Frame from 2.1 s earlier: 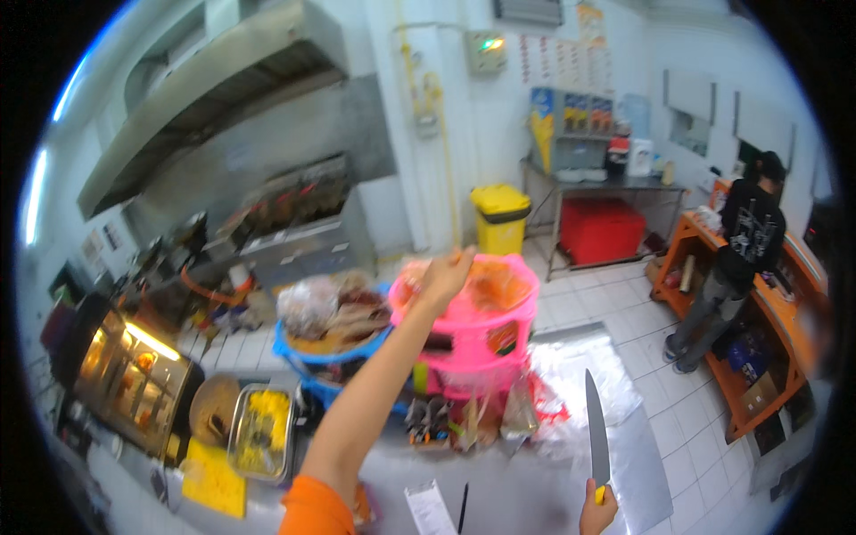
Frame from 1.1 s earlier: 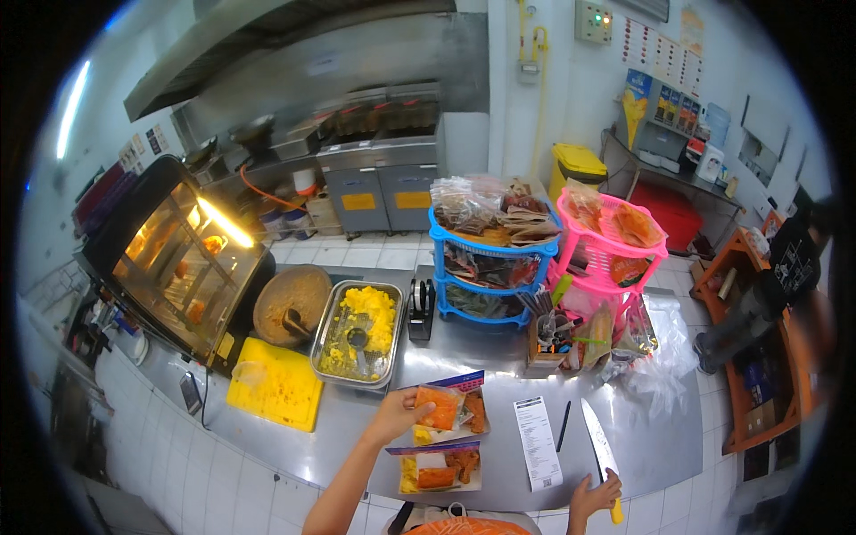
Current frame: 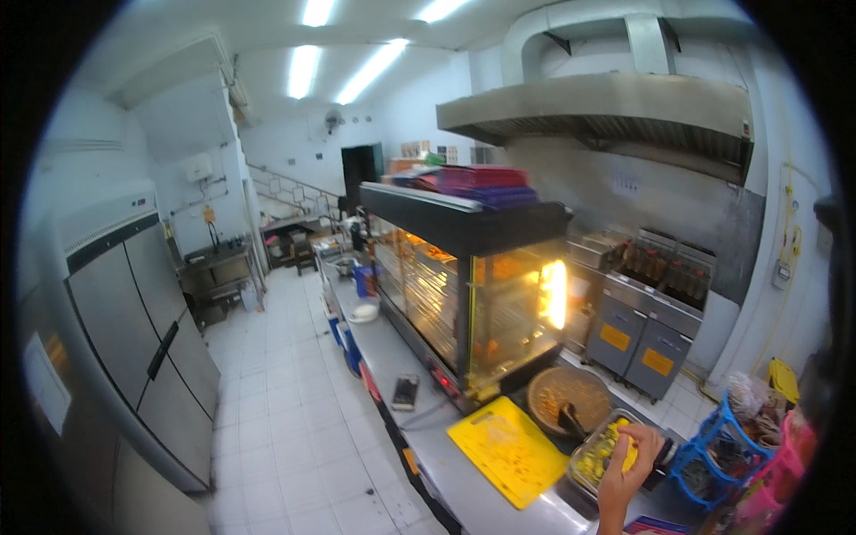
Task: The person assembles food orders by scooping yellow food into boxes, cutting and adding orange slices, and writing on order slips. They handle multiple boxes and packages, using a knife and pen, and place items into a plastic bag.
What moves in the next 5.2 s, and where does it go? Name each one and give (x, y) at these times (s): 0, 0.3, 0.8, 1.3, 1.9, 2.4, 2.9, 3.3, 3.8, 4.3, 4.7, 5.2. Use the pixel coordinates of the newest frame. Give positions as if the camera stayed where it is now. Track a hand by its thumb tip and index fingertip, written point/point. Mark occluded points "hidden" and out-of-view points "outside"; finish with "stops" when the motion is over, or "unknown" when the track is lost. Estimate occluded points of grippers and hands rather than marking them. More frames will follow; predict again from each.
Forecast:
dark blue takeaway box: hidden (370, 170) (415, 172) (367, 153) (397, 362) hidden hidden hidden hidden (373, 338) (373, 338) (388, 354)
paper-wrapped rice ball: hidden hidden hidden hidden hidden hidden hidden (364, 338) (360, 330) (360, 337) (361, 346) (361, 362)
left hand: outside (324, 508)/(323, 513) (316, 452)/(316, 458) (311, 343)/(312, 345) (337, 319)/(333, 328) (282, 417)/(282, 419) (303, 356)/(306, 358) (315, 355)/(324, 358) (321, 358)/(327, 361) (329, 325)/(332, 327) (335, 338)/(339, 338) (381, 366)/(400, 376)
right hand: (623, 438)/(621, 436) (412, 263)/(415, 256) (418, 184)/(425, 167) (387, 163)/(389, 154) (409, 368)/(411, 371) (341, 291)/(340, 293) (334, 319)/(333, 320) (356, 333)/(363, 335) (350, 325)/(358, 324) (298, 309)/(307, 310) (315, 333)/(328, 337) (350, 346)/(367, 352)

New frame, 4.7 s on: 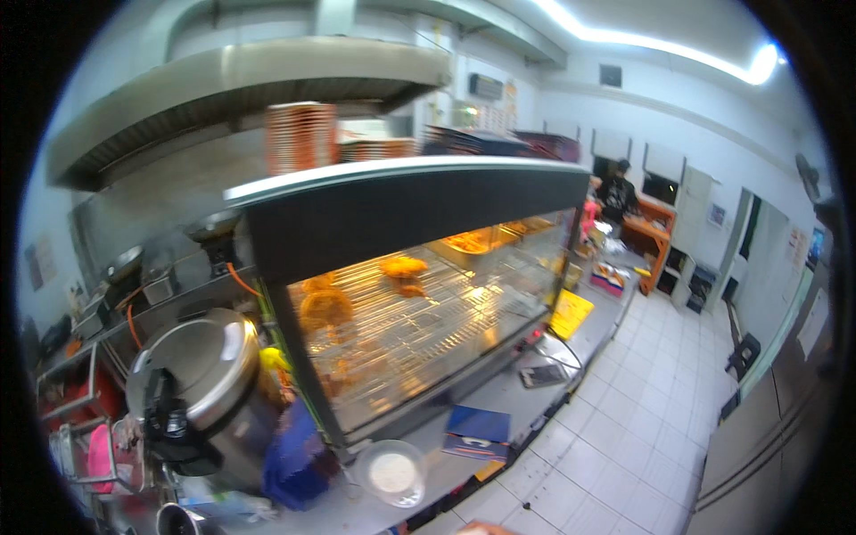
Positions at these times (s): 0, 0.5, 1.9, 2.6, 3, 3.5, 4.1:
dark blue takeaway box: (477, 433) (476, 425) (476, 437) (460, 437) (456, 441) (469, 429) (604, 314)
paper-wrapped rice ball: (365, 533) (474, 477) (494, 470) (444, 469) stops
left hand: outside (470, 451)/(492, 416) (444, 473)/(432, 476) (443, 475)/(440, 479) (442, 472)/(436, 476) (436, 476)/(432, 476) (584, 327)/(579, 327)
right hand: outside (486, 476)/(477, 456) (512, 456)/(485, 464) (456, 463)/(440, 445) (470, 447)/(458, 433) (491, 426)/(490, 417) (623, 315)/(621, 314)

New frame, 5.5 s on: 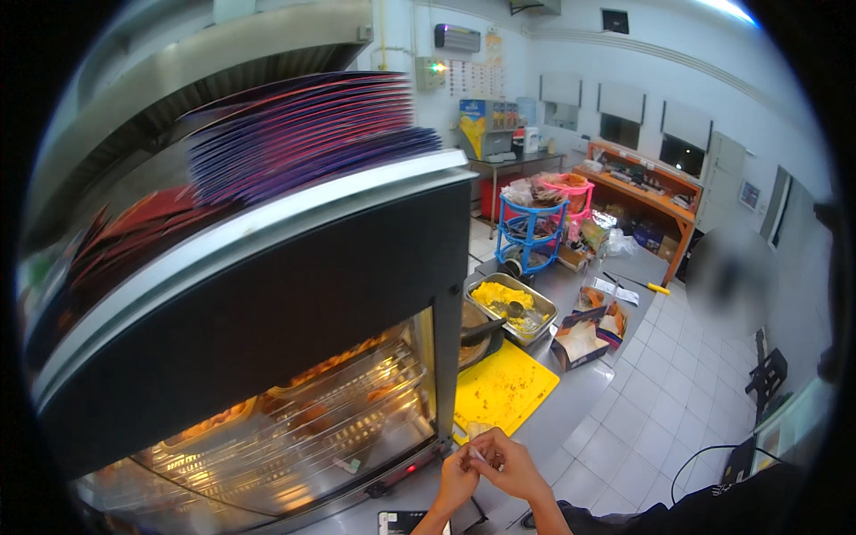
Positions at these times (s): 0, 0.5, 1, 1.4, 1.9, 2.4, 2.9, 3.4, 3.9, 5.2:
clear plastic bag: (479, 441) outside outside (150, 534) (143, 451) (163, 407) (134, 464) (117, 518) hidden (461, 458)
fried chicken piece: hidden hidden hidden hidden hidden hidden hidden (118, 522) outside (485, 457)
sliding glass warmer door: (167, 502) (167, 502) (167, 502) (159, 478) (236, 472) (230, 466) (223, 476) (205, 472) (191, 457) hidden
left hand: (481, 457)/(485, 446) outside outside/(134, 526) outside/(145, 524) (151, 449)/(142, 428) (166, 405)/(166, 395) (108, 388)/(126, 385) (98, 505)/(108, 495) outside/(146, 530) (468, 458)/(470, 449)
right hand: (476, 462)/(477, 448) outside outside (169, 534)/(153, 519) (202, 519)/(198, 500) (201, 518)/(195, 501) (198, 520)/(193, 505) (186, 518)/(178, 506) outside/(188, 529) (530, 484)/(524, 480)

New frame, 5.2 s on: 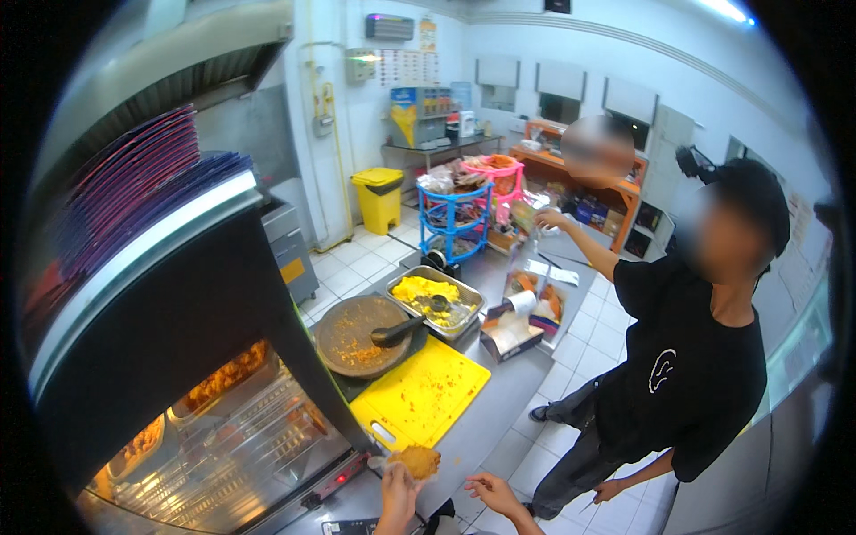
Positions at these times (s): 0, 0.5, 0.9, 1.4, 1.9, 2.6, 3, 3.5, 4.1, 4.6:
yellow-handled knife: hidden (581, 258) (581, 258) (591, 279) (556, 238) (586, 321) (554, 384) (438, 410) (441, 421) (443, 411)
clear plastic bag: (393, 464) (398, 428) (388, 426) (375, 442) (362, 457) (382, 436) (391, 438) (368, 399) (399, 377) (400, 372)
fried chicken piece: (417, 461) (413, 411) stops
left hand: (400, 463)/(402, 453) (407, 422)/(390, 416) (395, 431)/(374, 418) (374, 451)/(352, 447) (366, 453)/(347, 451) (387, 427)/(384, 444) (395, 431)/(399, 458) (382, 424)/(375, 418) (415, 404)/(392, 382) (417, 396)/(394, 376)
right hand: (474, 483)/(468, 479) (485, 352)/(479, 357) (584, 276)/(578, 282) (604, 284)/(611, 271) (555, 330)/(546, 331) (598, 340)/(596, 349) (581, 401)/(580, 412) (468, 419)/(470, 411) (473, 431)/(475, 422) (474, 423)/(477, 413)

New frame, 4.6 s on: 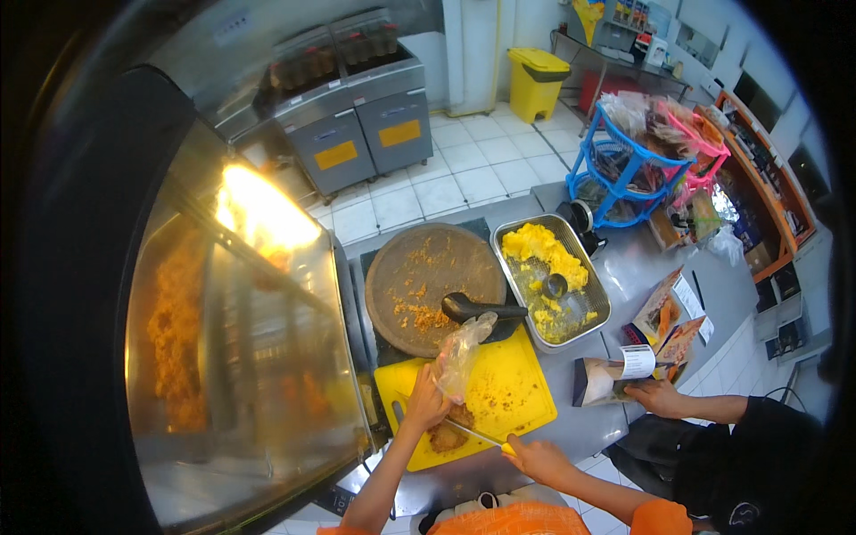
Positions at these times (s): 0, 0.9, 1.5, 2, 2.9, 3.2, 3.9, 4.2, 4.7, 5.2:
yellow-handled knife: (479, 436) (486, 421) (467, 449) (462, 455) (489, 413) (473, 425) (496, 429) (606, 440) (635, 391) (636, 399)
clear plastic bag: (461, 353) (478, 357) (466, 371) (445, 373) (433, 419) (435, 410) (479, 416) (594, 410) (602, 357) (612, 361)
fried chicken piece: (451, 428) (451, 428) (442, 437) (447, 422) (444, 409) (447, 411) (494, 423) (612, 422) (624, 368) (627, 368)
left hand: (465, 393)/(452, 355) (469, 392)/(463, 354) (456, 405)/(453, 371) (443, 405)/(429, 370) (422, 443)/(445, 413) (425, 431)/(441, 395) (497, 445)/(483, 419) (605, 440)/(594, 413) (615, 372)/(600, 354) (614, 368)/(608, 359)
right hand: (504, 458)/(514, 445) (508, 438)/(513, 423) (482, 471)/(493, 460) (481, 475)/(491, 462) (516, 452)/(516, 460) (492, 459)/(491, 468) (509, 481)/(504, 487) (605, 479)/(600, 480) (637, 435)/(640, 430) (639, 445)/(640, 437)

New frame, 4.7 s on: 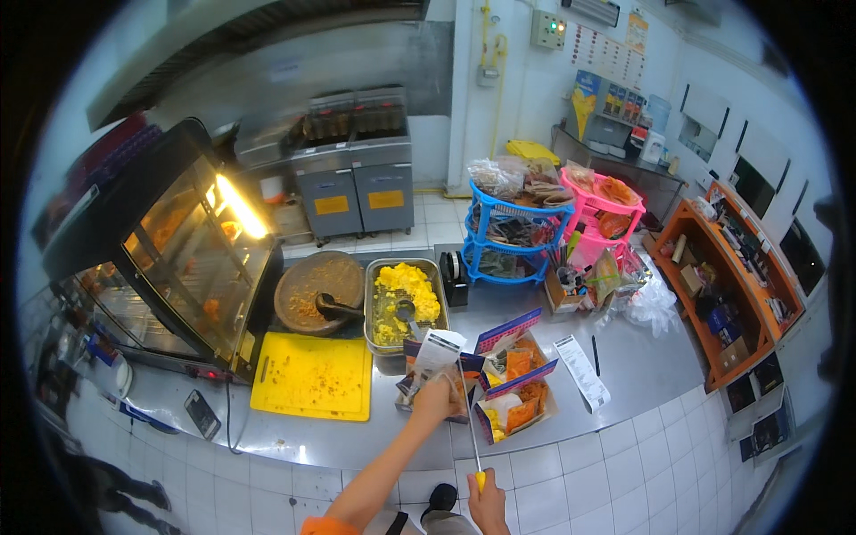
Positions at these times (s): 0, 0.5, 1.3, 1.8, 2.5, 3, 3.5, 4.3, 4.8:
yellow-handled knife: (472, 428) (475, 438) (318, 396) (318, 405) stops
clear plastic bag: (443, 385) (433, 379) (260, 358) (269, 373) stops
small clear packet of dark condiment: (416, 391) (416, 391) (416, 391) (416, 391) (396, 387) (358, 368) (371, 355) stops
metal scoop: (405, 312) (405, 312) (405, 312) (405, 312) (407, 318) (413, 300) (434, 307) (390, 336) (415, 318)
left hand: (461, 409)/(448, 387) (440, 389)/(440, 383) (268, 380)/(263, 368) (339, 387)/(333, 378) (393, 399)/(394, 402) (360, 385)/(355, 382) (383, 365)/(374, 352) (383, 364)/(377, 352) (377, 373)/(372, 362)
right hand: (469, 477)/(481, 477) (473, 491)/(481, 486) (342, 432)/(351, 416) (431, 428)/(440, 409) (416, 330)/(430, 329) (429, 315)/(433, 313) (439, 337)/(439, 333) (400, 348)/(405, 353) (425, 323)/(427, 334)

